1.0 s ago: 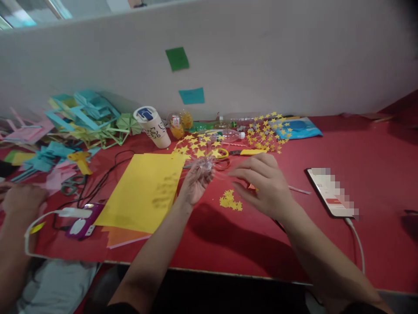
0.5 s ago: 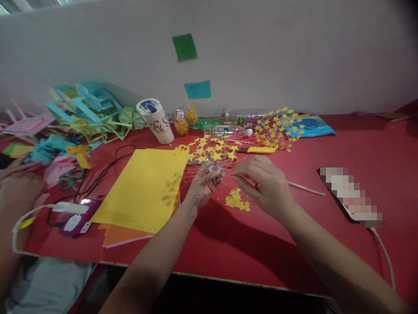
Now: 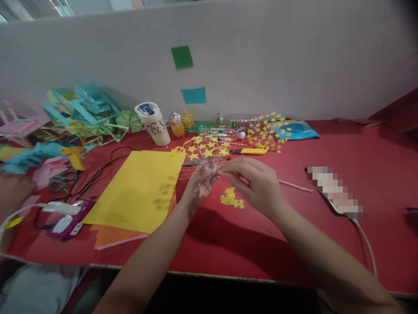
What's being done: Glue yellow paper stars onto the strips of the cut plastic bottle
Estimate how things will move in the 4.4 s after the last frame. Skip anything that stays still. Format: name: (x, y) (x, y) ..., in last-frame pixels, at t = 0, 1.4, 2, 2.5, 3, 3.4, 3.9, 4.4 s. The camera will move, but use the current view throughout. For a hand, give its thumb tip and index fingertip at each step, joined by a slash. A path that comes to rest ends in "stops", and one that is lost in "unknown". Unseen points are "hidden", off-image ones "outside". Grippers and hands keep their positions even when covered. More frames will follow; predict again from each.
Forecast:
right hand: (227, 172)/(221, 174) (226, 174)/(219, 173) (224, 175)/(220, 176) (224, 177)/(222, 182) (223, 179)/(216, 176) (238, 169)/(234, 174) (224, 181)/(220, 186) (223, 187)/(213, 187)

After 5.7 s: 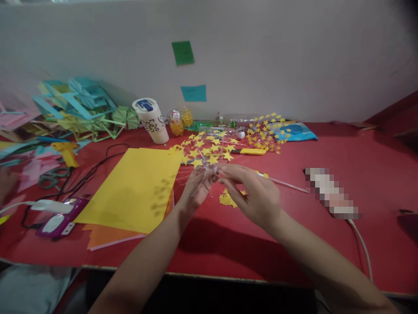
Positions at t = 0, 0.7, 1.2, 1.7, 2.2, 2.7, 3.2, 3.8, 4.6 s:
right hand: (227, 182)/(218, 172) (233, 182)/(228, 179) (226, 180)/(222, 186) (233, 180)/(224, 187) (224, 181)/(219, 178) (225, 181)/(219, 184) (231, 179)/(225, 177) (231, 187)/(229, 195) (226, 182)/(219, 183)

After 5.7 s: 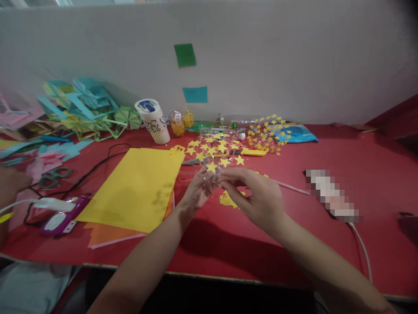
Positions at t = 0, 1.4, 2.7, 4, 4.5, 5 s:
right hand: (223, 182)/(218, 179) (227, 184)/(221, 180) (231, 184)/(223, 190) (227, 182)/(221, 189) (223, 183)/(217, 179) (222, 194)/(220, 192)

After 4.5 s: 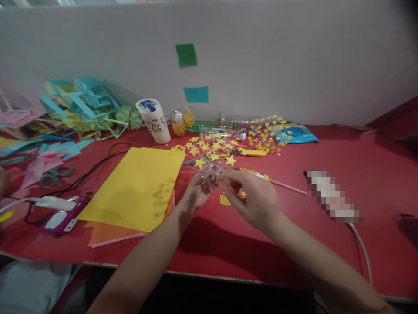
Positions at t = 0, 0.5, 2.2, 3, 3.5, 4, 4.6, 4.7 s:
right hand: (224, 183)/(218, 179) (223, 194)/(220, 192) (227, 186)/(217, 186) (224, 182)/(216, 184) (224, 183)/(215, 181) (218, 185)/(216, 183) (229, 181)/(225, 188) (229, 182)/(225, 186)

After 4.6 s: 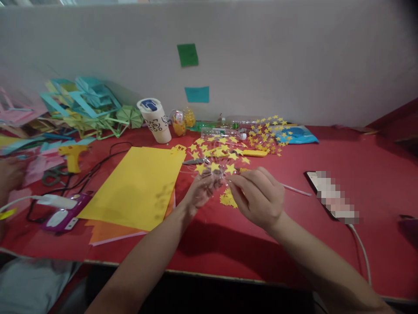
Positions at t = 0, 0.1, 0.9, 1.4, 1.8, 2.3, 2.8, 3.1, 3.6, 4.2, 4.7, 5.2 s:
right hand: (230, 180)/(226, 187) (230, 181)/(225, 186) (221, 183)/(218, 180) (221, 182)/(218, 179) (217, 195)/(219, 186) (223, 185)/(221, 189) (227, 183)/(219, 186) (226, 180)/(221, 178) (230, 185)/(225, 194) (223, 183)/(217, 181) (234, 179)/(229, 183) (224, 183)/(218, 180)

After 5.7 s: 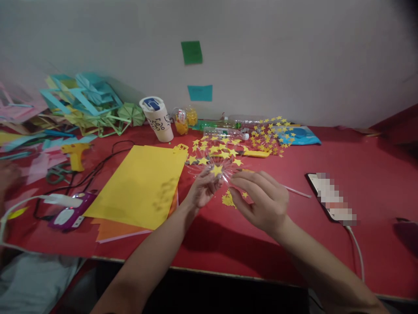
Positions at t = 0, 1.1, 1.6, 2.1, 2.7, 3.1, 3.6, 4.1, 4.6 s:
left hand: (217, 175)/(212, 173) (214, 173)/(209, 175) (220, 173)/(215, 171) (219, 174)/(214, 171) (217, 175)/(211, 176) (216, 175)/(212, 172) (211, 172)/(210, 167) (212, 172)/(208, 168) (216, 174)/(204, 165)
right hand: (232, 186)/(229, 186) (225, 186)/(222, 183) (222, 183)/(220, 181) (225, 184)/(221, 185) (223, 187)/(220, 183) (237, 182)/(234, 183) (229, 185)/(227, 188) (235, 180)/(232, 185) (238, 171)/(235, 175)

